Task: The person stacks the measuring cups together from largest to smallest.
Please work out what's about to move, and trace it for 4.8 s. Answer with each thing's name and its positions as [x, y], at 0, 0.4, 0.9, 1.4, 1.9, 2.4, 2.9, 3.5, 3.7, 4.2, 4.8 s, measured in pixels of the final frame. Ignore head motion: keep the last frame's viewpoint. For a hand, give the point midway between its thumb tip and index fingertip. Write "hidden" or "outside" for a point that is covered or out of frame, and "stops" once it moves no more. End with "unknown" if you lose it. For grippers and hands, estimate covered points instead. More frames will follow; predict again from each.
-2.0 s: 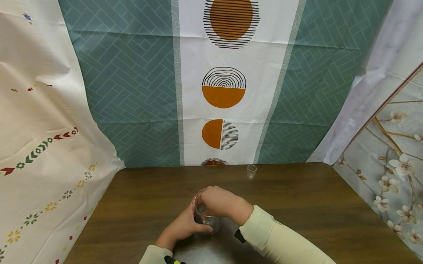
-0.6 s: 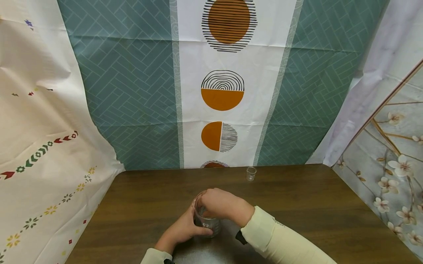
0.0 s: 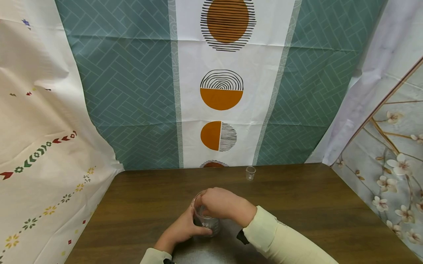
right hand: [198, 213] [197, 212] [196, 206] [195, 201] [195, 192] [197, 185] [199, 181] [205, 176] [206, 176] [209, 174] [214, 173]

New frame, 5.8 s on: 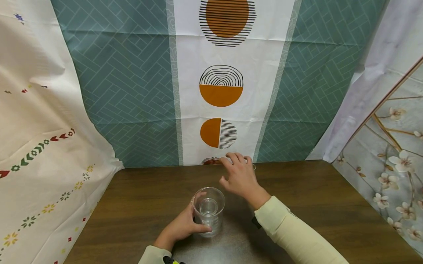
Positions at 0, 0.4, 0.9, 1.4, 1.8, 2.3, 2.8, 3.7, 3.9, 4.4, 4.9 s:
right hand: [220, 168] [222, 167] [224, 166] [228, 164] [231, 163] [233, 163] [237, 164] [243, 164] stops

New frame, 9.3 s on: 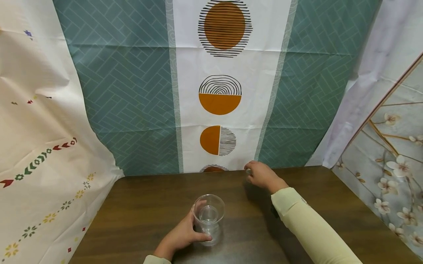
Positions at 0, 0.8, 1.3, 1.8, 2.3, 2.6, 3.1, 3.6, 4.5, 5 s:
tiny clear measuring cup: [249, 172] [244, 173] [240, 173] [236, 174] [232, 175] [230, 177] [225, 180] [219, 188] [209, 202] [208, 207]
right hand: [245, 173] [239, 173] [234, 173] [230, 174] [226, 176] [224, 177] [218, 181] [213, 188] [204, 202] [202, 208]

